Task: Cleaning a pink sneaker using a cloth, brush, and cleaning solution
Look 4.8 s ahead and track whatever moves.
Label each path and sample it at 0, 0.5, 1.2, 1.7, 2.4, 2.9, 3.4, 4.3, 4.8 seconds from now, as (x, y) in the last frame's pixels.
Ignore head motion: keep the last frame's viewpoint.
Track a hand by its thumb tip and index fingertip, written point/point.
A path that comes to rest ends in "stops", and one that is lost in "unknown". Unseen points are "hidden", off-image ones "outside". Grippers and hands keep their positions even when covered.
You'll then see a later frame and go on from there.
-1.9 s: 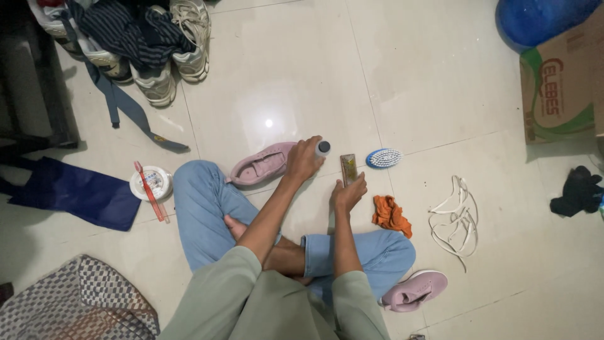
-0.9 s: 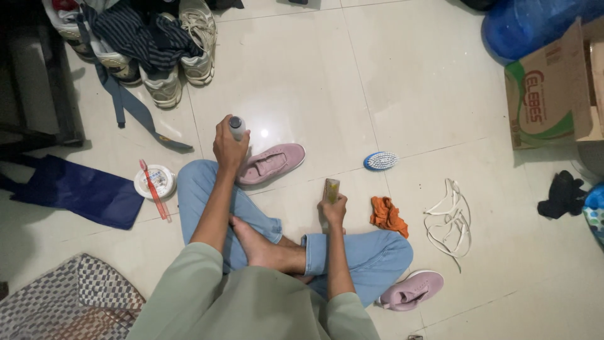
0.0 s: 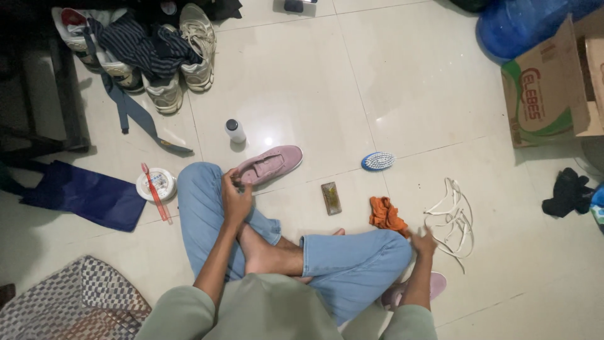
orange cloth: (386, 215) (384, 213) (341, 238) (309, 229) (261, 260) (229, 256) (174, 279) (165, 292) (165, 292)
left hand: (249, 183)/(236, 170) (267, 187)/(257, 173) (340, 230)/(340, 225) (315, 231)/(302, 227) (267, 248)/(265, 251) (238, 266)/(221, 235) (159, 258)/(171, 260) (181, 255)/(178, 239) (261, 186)/(258, 180)
right hand: (405, 225)/(423, 225) (377, 215)/(402, 204) (335, 234)/(344, 223) (324, 229)/(319, 234) (266, 259)/(263, 260) (217, 305)/(228, 278) (263, 256)/(275, 231) (325, 210)/(352, 198) (315, 210)/(330, 204)

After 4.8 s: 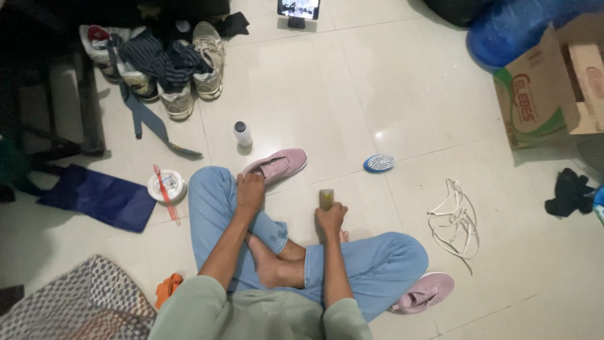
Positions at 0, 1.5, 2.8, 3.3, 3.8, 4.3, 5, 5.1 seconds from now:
wooden shoe brush: (327, 203) (325, 196) (331, 178) (320, 185) (304, 195) (313, 187) (327, 178) (327, 177)
pink sneaker with white sole: (276, 167) (302, 201) (300, 204) (299, 205) (302, 204) (299, 202) (303, 193) (304, 192)
left hand: (265, 185)/(262, 180) (287, 190)/(286, 194) (285, 195)/(281, 200) (282, 196)/(279, 203) (283, 195)/(277, 203) (283, 192)/(274, 199) (291, 216)/(286, 190) (291, 217)/(286, 191)
right hand: (319, 210)/(334, 204) (321, 198)/(330, 185) (325, 182)/(333, 171) (314, 188)/(324, 177) (300, 199)/(309, 185) (308, 193)/(317, 180) (322, 182)/(329, 171) (323, 181)/(330, 171)

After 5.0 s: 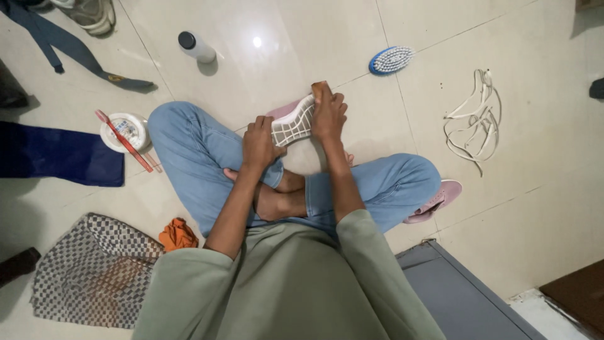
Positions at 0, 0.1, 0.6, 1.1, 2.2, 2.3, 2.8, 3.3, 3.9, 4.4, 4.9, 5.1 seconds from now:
wooden shoe brush: (321, 94) (321, 94) (313, 107) (299, 117) (316, 108) (302, 119) (318, 99) (315, 99) (299, 114) (287, 121) (329, 99) (303, 119)
right hand: (316, 100)/(323, 83) (317, 101)/(324, 84) (308, 112)/(317, 97) (288, 121)/(308, 107) (304, 111)/(319, 95) (292, 121)/(313, 107) (307, 104)/(324, 93) (307, 103)/(323, 93) (292, 119)/(302, 103) (282, 125)/(288, 108) (322, 102)/(332, 90) (296, 122)/(306, 107)

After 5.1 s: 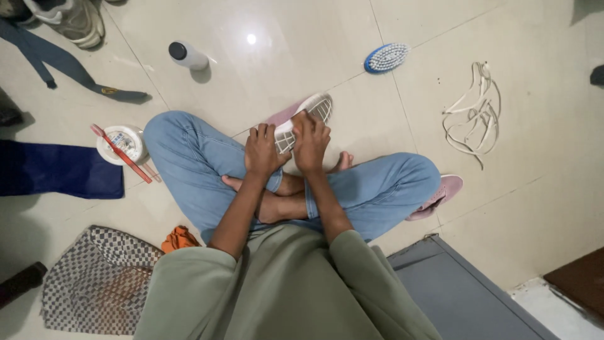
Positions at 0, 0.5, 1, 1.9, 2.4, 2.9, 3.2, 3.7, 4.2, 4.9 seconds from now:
wooden shoe brush: (301, 123) (311, 108) (322, 97) (327, 99) (290, 125) (326, 102) (297, 122) (323, 101) (309, 106) (310, 103)
right hand: (295, 127)/(304, 111) (305, 112)/(315, 100) (318, 94)/(324, 85) (323, 97)/(331, 88) (285, 128)/(295, 113) (322, 103)/(330, 90) (292, 126)/(298, 108) (317, 105)/(325, 90) (300, 109)/(307, 94) (301, 107)/(320, 93)

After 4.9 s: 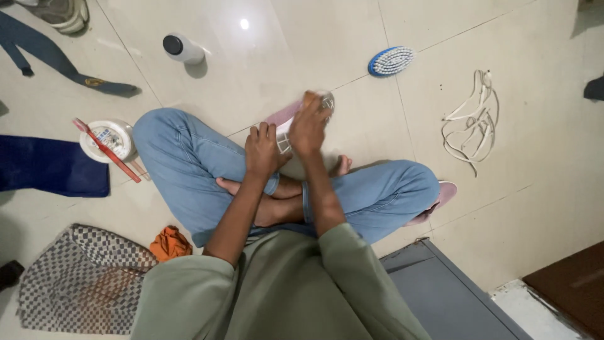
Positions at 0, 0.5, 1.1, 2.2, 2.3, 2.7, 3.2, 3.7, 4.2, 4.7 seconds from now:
wooden shoe brush: (311, 104) (296, 121) (334, 90) (293, 120) (296, 120) (327, 93) (299, 108) (300, 132) (316, 92) (307, 118)
pink sneaker with white sole: (291, 123) (296, 121) (299, 122) (296, 122) (295, 122) (295, 123) (298, 127) (302, 124) (298, 126) (304, 122)
left hand: (290, 153)/(274, 127) (281, 144)/(272, 128) (290, 153)/(274, 127) (291, 147)/(274, 127) (291, 148)/(274, 127) (289, 152)/(274, 129) (285, 148)/(277, 142) (289, 149)/(277, 132) (306, 162)/(279, 131) (286, 148)/(279, 130)
right hand: (301, 108)/(321, 94) (291, 120)/(300, 110) (332, 93)/(338, 85) (289, 125)/(296, 106) (290, 125)/(296, 106) (318, 99)/(324, 85) (293, 115)/(309, 100) (283, 134)/(306, 125) (306, 97)/(320, 89) (299, 122)/(313, 111)

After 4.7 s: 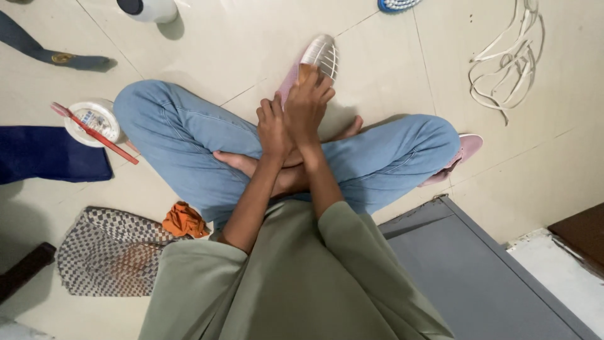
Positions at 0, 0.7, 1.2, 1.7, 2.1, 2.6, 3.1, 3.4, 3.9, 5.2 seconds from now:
wooden shoe brush: (307, 76) (302, 92) (319, 44) (307, 59) (310, 65) (315, 42) (297, 95) (316, 43) (301, 91) (324, 34)
left hand: (287, 113)/(276, 93) (290, 106)/(276, 94) (308, 126)/(277, 93) (300, 124)/(277, 92) (306, 124)/(278, 93) (310, 124)/(279, 95) (290, 113)/(279, 94) (309, 127)/(278, 94) (300, 115)/(281, 96) (315, 118)/(281, 96)
right hand: (297, 82)/(313, 68) (292, 96)/(311, 81) (312, 50)/(325, 33) (306, 62)/(314, 46) (300, 68)/(318, 52) (304, 46)/(320, 33) (287, 95)/(305, 80) (309, 45)/(320, 31) (290, 90)/(308, 78) (312, 38)/(328, 27)

